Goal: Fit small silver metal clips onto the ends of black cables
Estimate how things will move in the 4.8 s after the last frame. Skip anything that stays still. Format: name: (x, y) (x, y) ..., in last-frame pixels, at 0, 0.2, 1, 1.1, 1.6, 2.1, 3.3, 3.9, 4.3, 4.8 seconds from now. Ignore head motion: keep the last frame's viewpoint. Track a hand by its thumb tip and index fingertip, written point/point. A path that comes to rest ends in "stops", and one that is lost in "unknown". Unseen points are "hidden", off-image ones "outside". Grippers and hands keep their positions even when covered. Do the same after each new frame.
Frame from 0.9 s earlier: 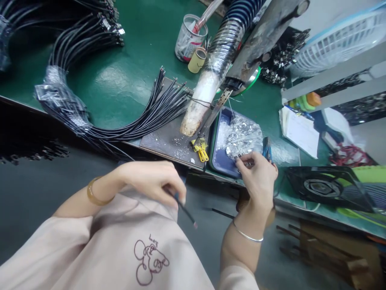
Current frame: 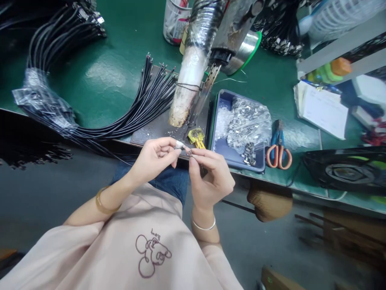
black cable: (171, 150) (171, 150) (172, 158) (173, 161) (169, 150) (168, 145) (168, 142) (168, 142) stops
small silver metal clip: (188, 151) (187, 151) (185, 156) (187, 157) (186, 152) (184, 146) (185, 139) (185, 140) stops
left hand: (186, 154)/(182, 153) (188, 154)/(182, 156) (183, 158)/(184, 164) (185, 158)/(184, 165) (187, 152)/(181, 155) (186, 147)/(182, 151) (180, 141)/(182, 144) (182, 142)/(182, 145) (182, 143)/(179, 146) (183, 145)/(180, 148)
right hand: (190, 157)/(188, 157) (198, 156)/(195, 156) (187, 156)/(185, 160) (190, 155)/(187, 158) (201, 159)/(197, 157) (186, 153)/(185, 155) (187, 146)/(185, 150) (187, 145)/(185, 148) (186, 145)/(186, 148) (186, 147)/(184, 152)

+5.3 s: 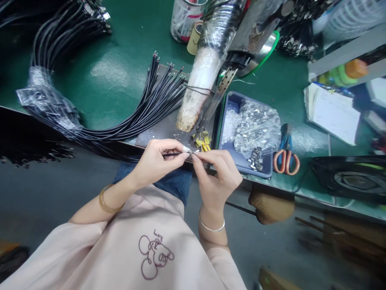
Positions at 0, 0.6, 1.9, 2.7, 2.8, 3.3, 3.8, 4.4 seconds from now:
black cable: (174, 154) (173, 151) (177, 156) (177, 170) (174, 159) (177, 159) (181, 161) (179, 157)
thin solder wire: (204, 135) (205, 132) (205, 134) (230, 123) (230, 124) (209, 133) (211, 130) (205, 137)
small silver metal clip: (192, 153) (191, 149) (194, 156) (196, 177) (193, 160) (195, 157) (198, 156) (194, 156)
left hand: (189, 155)/(188, 159) (192, 152)/(190, 156) (191, 156)/(184, 165) (196, 179)/(191, 183) (193, 165)/(188, 167) (188, 160)/(183, 164) (187, 161)/(183, 170) (192, 161)/(192, 159)
right hand: (195, 153)/(194, 157) (192, 155)/(191, 159) (200, 154)/(201, 158) (228, 144)/(229, 149) (231, 146)/(233, 151) (201, 157)/(196, 161) (200, 156)/(193, 165) (197, 159)/(195, 162)

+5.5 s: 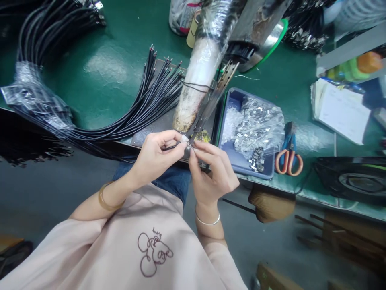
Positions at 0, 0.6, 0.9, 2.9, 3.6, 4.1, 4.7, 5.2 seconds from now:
black cable: hidden hidden hidden (132, 120) (174, 157) (173, 157) (173, 162) (178, 168)
thin solder wire: (204, 130) (205, 131) (207, 129) hidden (208, 142) (204, 137) stops
small silver metal clip: hidden hidden hidden hidden (209, 166) (192, 158) (192, 160) (193, 162)
left hand: (186, 145)/(182, 151) (185, 146)/(181, 153) (185, 147)/(182, 153) (145, 121)/(143, 123) (190, 161)/(189, 162) (189, 161)/(187, 165) (191, 162)/(187, 167) (188, 163)/(188, 170)

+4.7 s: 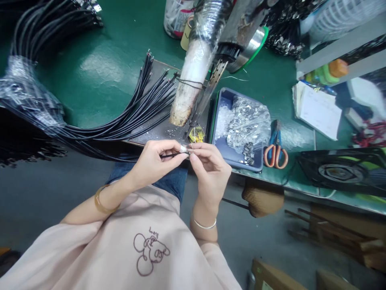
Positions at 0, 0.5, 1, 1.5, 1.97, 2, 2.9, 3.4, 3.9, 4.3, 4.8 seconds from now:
black cable: (171, 155) (175, 161) (165, 153) (168, 147) (169, 145) (169, 145) (169, 141) (168, 141) (168, 148) stops
small silver metal clip: (189, 153) (189, 155) (186, 152) (186, 149) (185, 144) (185, 144) (187, 140) (185, 140) (186, 148) (184, 148) (184, 145)
left hand: (187, 155)/(184, 160) (185, 156)/(185, 163) (182, 156)/(178, 158) (183, 150)/(180, 155) (184, 147)/(184, 149) (184, 146)/(184, 148) (184, 142)/(184, 144) (182, 144)/(184, 146) (182, 147)/(179, 153) (182, 147)/(177, 153) (180, 149)/(179, 153)
right hand: (189, 153)/(187, 153) (191, 154)/(189, 157) (202, 162)/(201, 159) (189, 155)/(190, 157) (189, 152)/(188, 156) (189, 151)/(188, 155) (189, 148)/(190, 151) (188, 149)/(188, 152) (193, 149)/(195, 150) (188, 155)/(189, 157) (187, 148)/(184, 150)

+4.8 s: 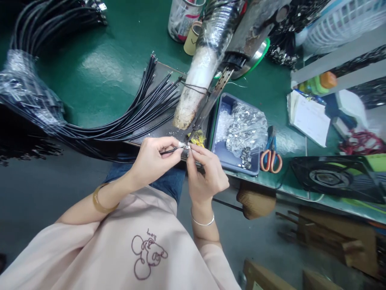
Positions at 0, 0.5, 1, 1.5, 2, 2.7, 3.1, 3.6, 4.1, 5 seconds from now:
black cable: (169, 151) (169, 150) (170, 153) (168, 150) (170, 150) (169, 143) (171, 149) (170, 148) (168, 149) (171, 164)
thin solder wire: (200, 131) (199, 133) (197, 136) (197, 139) (197, 133) (199, 129) (200, 129) (201, 129) (200, 133) (221, 124)
small silver metal clip: (186, 147) (189, 152) (188, 154) (185, 149) (186, 147) (188, 139) (189, 143) (188, 143) (185, 152) (189, 175)
left hand: (182, 151)/(181, 156) (183, 151)/(178, 156) (184, 156)/(179, 159) (183, 152)/(179, 157) (180, 149)/(184, 153) (181, 142)/(187, 147) (180, 144)/(188, 146) (177, 144)/(185, 147) (185, 156)/(181, 158) (191, 179)/(182, 176)
right hand: (189, 151)/(187, 153) (196, 150)/(194, 149) (194, 154)/(190, 151) (202, 155)/(202, 156) (187, 151)/(186, 154) (190, 147)/(190, 152) (190, 150)/(191, 154) (190, 150)/(189, 156) (192, 154)/(192, 158) (220, 141)/(221, 144)

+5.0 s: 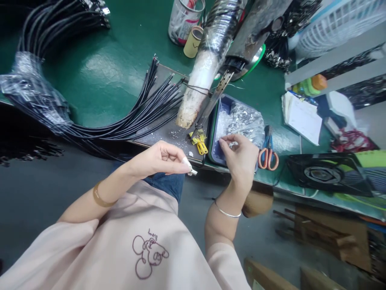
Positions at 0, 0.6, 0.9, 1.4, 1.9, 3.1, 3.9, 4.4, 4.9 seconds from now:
black cable: (176, 161) (173, 152) (176, 153) (178, 155) (177, 157) (176, 144) (176, 144) (174, 148) (169, 178)
thin solder wire: (221, 123) (219, 133) (209, 130) (210, 130) (212, 131) (205, 128) (205, 128) (204, 130) (246, 135)
small silver metal clip: (194, 172) (192, 154) (193, 152) (193, 152) (193, 154) (191, 142) (191, 142) (190, 149) hidden
left hand: (196, 175)/(186, 173) (190, 153)/(182, 158) (187, 152)/(185, 160) (186, 153)/(184, 162) (188, 156)/(185, 162) (184, 144)/(186, 151) (185, 143)/(185, 150) (186, 150)/(185, 157) (172, 178)/(172, 183)
right hand: (221, 139)/(221, 143) (226, 149)/(227, 150) (199, 151)/(195, 155) (197, 151)/(192, 159) (198, 150)/(196, 162) (192, 148)/(190, 151) (192, 149)/(191, 151) (193, 149)/(194, 153) (262, 162)/(267, 159)

